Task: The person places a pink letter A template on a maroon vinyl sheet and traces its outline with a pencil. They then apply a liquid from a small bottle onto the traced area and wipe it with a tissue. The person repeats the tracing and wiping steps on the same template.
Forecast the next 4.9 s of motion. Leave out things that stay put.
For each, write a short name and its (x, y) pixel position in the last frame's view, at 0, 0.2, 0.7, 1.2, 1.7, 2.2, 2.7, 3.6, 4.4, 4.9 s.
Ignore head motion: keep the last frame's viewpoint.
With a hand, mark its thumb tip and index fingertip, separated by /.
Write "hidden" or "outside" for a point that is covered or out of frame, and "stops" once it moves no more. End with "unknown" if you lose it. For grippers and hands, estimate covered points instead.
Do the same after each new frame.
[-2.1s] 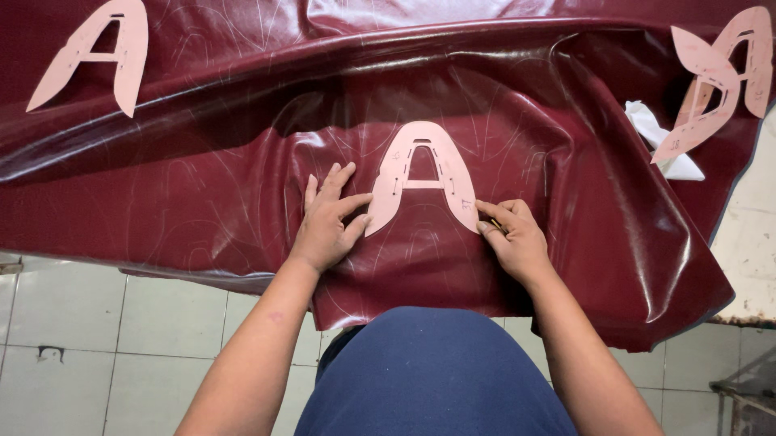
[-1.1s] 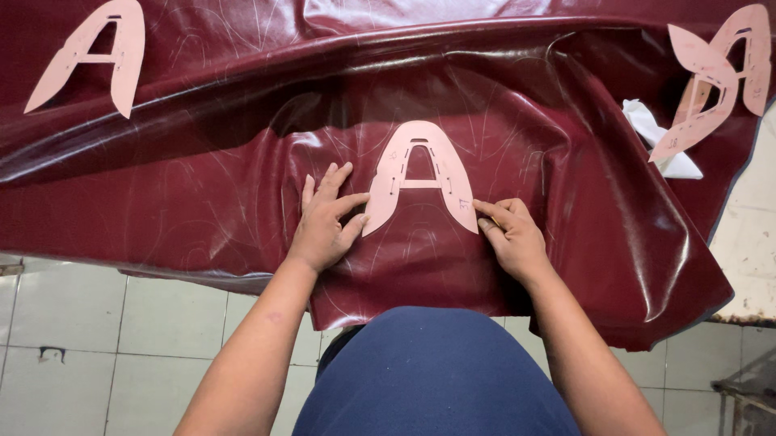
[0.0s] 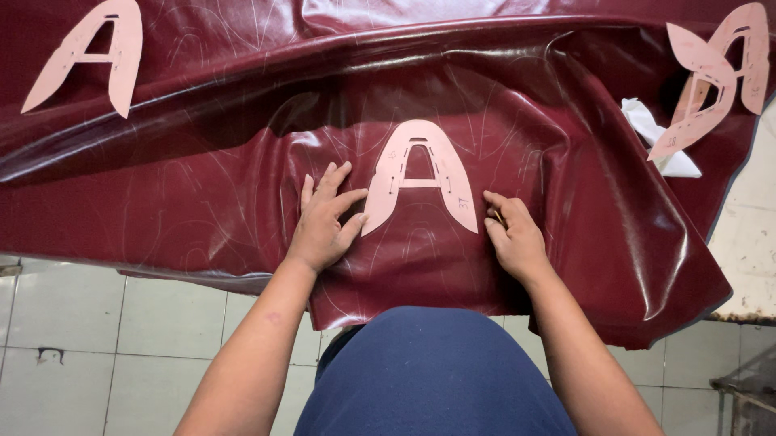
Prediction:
maroon vinyl sheet: (392, 138) (392, 138) (392, 138) (392, 138) (392, 138) (392, 138) (372, 102) (370, 104) stops
left hand: (364, 219)/(364, 194) (362, 216)/(360, 186) (364, 220)/(362, 190) (365, 219)/(360, 186) (364, 225)/(354, 189) (361, 203)/(348, 173) (347, 103)/(325, 57) (332, 164)/(322, 143) (301, 194)/(289, 178) (302, 195)/(290, 179)
right hand: (489, 221)/(487, 195) (490, 222)/(488, 195) (484, 222)/(476, 201) (482, 221)/(485, 193) (478, 233)/(485, 202) (482, 133)/(487, 101) (456, 50)/(462, 21) (491, 186)/(495, 164) (476, 185)/(479, 163) (475, 183)/(478, 162)

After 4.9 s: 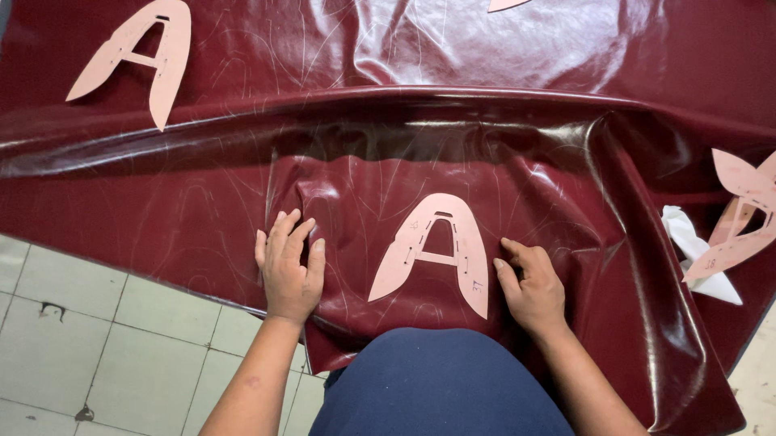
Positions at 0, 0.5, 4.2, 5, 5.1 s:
white tissue: (696, 252) (696, 252) (579, 252) (550, 337) (547, 340)
small bottle with red label: hidden hidden (111, 170) (348, 344) (349, 353)
left hand: (321, 245)/(313, 224) (322, 244)/(313, 224) (123, 199)/(96, 187) (353, 350)/(354, 324) (356, 359)/(357, 332)
right hand: (497, 263)/(505, 241) (499, 262)/(505, 242) (646, 244)/(639, 257) (470, 300)/(502, 272) (474, 296)/(502, 273)

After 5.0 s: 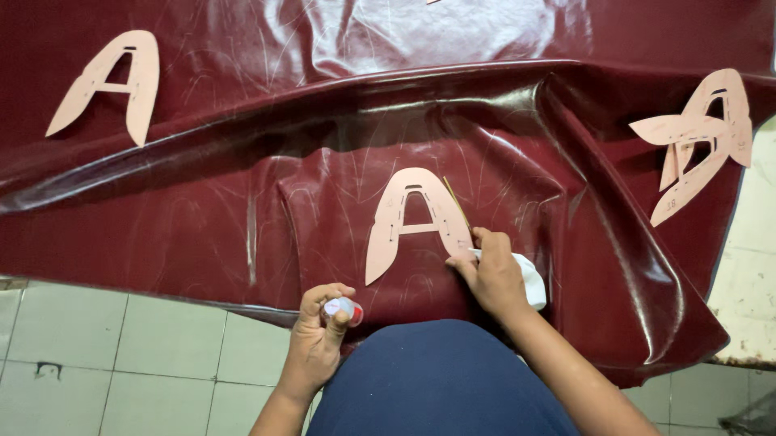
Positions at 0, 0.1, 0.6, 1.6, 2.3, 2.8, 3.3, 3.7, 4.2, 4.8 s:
pink A-shaped template: (418, 228) (419, 228) (577, 162) (573, 169) (573, 169) (573, 169) (573, 169) (573, 169) (573, 169) (576, 242)
maroon vinyl sheet: (382, 157) (382, 157) (382, 157) (382, 157) (370, 162) (376, 168) (379, 192) (376, 214) (381, 170) (381, 170)
thin gold marking pencil: (457, 202) (457, 202) (457, 202) (400, 219) (471, 263) (504, 353) (506, 408) hidden hidden hidden
white tissue: (529, 281) (527, 285) (537, 279) (464, 255) (451, 325) (462, 403) (469, 435) outside outside (556, 369)
small bottle with red label: (342, 311) (344, 321) (323, 324) (303, 326) (264, 357) (273, 385) outside outside outside (304, 261)
left hand: (347, 314)/(345, 294) (351, 323)/(350, 301) (340, 325)/(330, 304) (317, 327)/(310, 302) (289, 346)/(287, 330) (296, 375)/(296, 364) (313, 426)/(312, 411) outside/(322, 429) (312, 427)/(306, 404) (325, 260)/(314, 233)
right hand: (451, 261)/(476, 231) (455, 257)/(477, 232) (589, 220)/(589, 217) (412, 243)/(411, 235) (467, 295)/(466, 291) (488, 340)/(482, 356) (476, 391)/(479, 406) (453, 427)/outside (498, 385)/(500, 388) (574, 298)/(586, 299)

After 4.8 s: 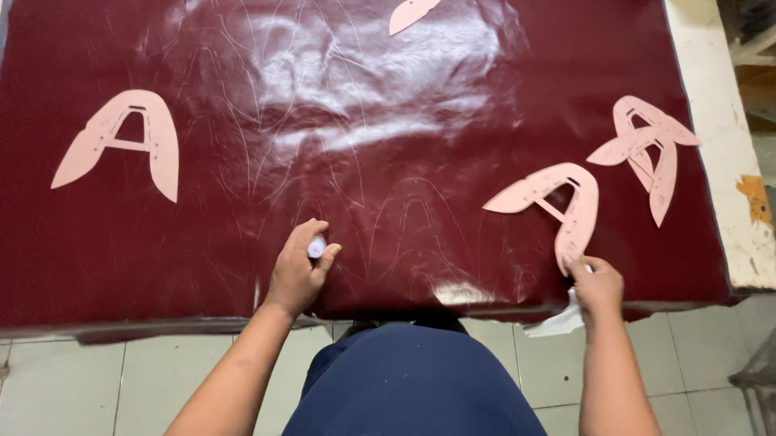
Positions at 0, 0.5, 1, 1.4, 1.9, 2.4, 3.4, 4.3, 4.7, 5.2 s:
pink A-shaped template: (552, 210) (413, 178) (410, 181) (409, 176) (410, 170) stops
thin gold marking pencil: hidden (469, 177) (463, 185) (461, 185) (472, 176) (486, 167) stops
white tissue: (560, 320) (491, 242) (489, 237) (489, 235) (493, 228) (500, 222) (503, 206) stops
small bottle with red label: (316, 248) (304, 225) stops
left hand: (335, 247)/(321, 225) (324, 229)/(298, 207) (334, 267)/(320, 252) (369, 224)/(362, 209) (366, 213)/(363, 205) (365, 213)/(362, 205) (357, 217)/(357, 203) (366, 215)/(363, 206) (366, 215)/(358, 202) (388, 292)/(392, 262)
right hand: (560, 249)/(571, 251) (462, 186)/(467, 187) (456, 191)/(463, 197) (457, 192)/(464, 199) (470, 186)/(472, 190) (485, 182)/(495, 167) (455, 198)/(459, 177) (465, 197)/(463, 178) (486, 183)/(494, 168) (491, 242)/(513, 217)

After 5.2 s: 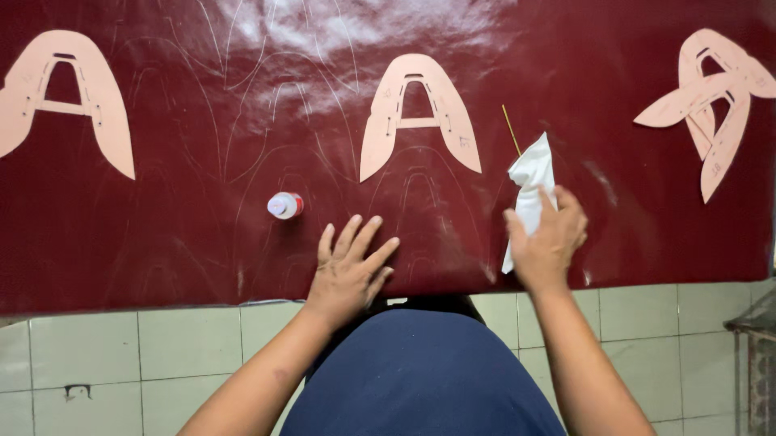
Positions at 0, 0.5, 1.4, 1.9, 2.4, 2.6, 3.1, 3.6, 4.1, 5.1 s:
pink A-shaped template: (418, 124) (411, 122) (417, 171) (489, 167) (410, 192) (418, 198) (422, 204) stops
white tissue: (531, 191) (536, 214) stops
left hand: (388, 272)/(392, 240) (356, 257)/(351, 230) (356, 265)/(351, 234) (342, 255)/(347, 235) (380, 273)/(364, 233) (372, 261)/(367, 228) (364, 253)/(364, 233) (362, 253)/(363, 234) (350, 252)/(360, 235) (365, 259)/(363, 238)
right hand: (506, 216)/(536, 188) (439, 189)/(450, 154) (459, 195)/(480, 184) (499, 225)/(508, 205) (454, 240)/(470, 206) (461, 258)/(473, 229) (472, 265)/(473, 246) (473, 265)/(479, 240) stops

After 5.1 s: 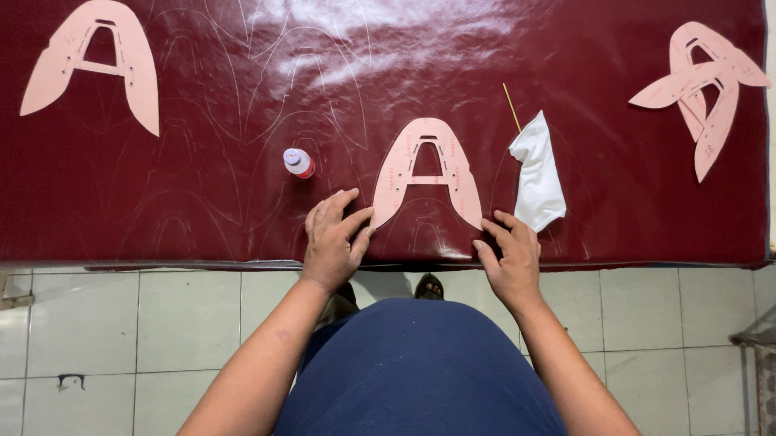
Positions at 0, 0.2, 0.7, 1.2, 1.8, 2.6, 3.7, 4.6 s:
pink A-shaped template: (427, 180) (428, 180) (427, 180) (424, 178) (338, 218) (191, 180) stops
white tissue: (537, 173) (537, 173) (537, 166) (536, 182) (606, 238) (496, 287) (541, 313) (646, 371)
small bottle with red label: (298, 162) (298, 162) (298, 162) (298, 162) (298, 162) (298, 162) (424, 246) (442, 247)
left hand: (372, 231)/(370, 211) (372, 231)/(371, 211) (371, 232)/(368, 209) (387, 213)/(367, 184) (319, 247)/(328, 242) (319, 206)/(266, 175) (434, 276)/(439, 228) (447, 277)/(450, 234)
right hand: (478, 245)/(485, 223) (477, 246)/(485, 224) (514, 205)/(537, 177) (537, 128)/(550, 129) (614, 221)/(627, 230) (493, 233)/(481, 222) (464, 248)/(461, 219) (469, 245)/(477, 249)

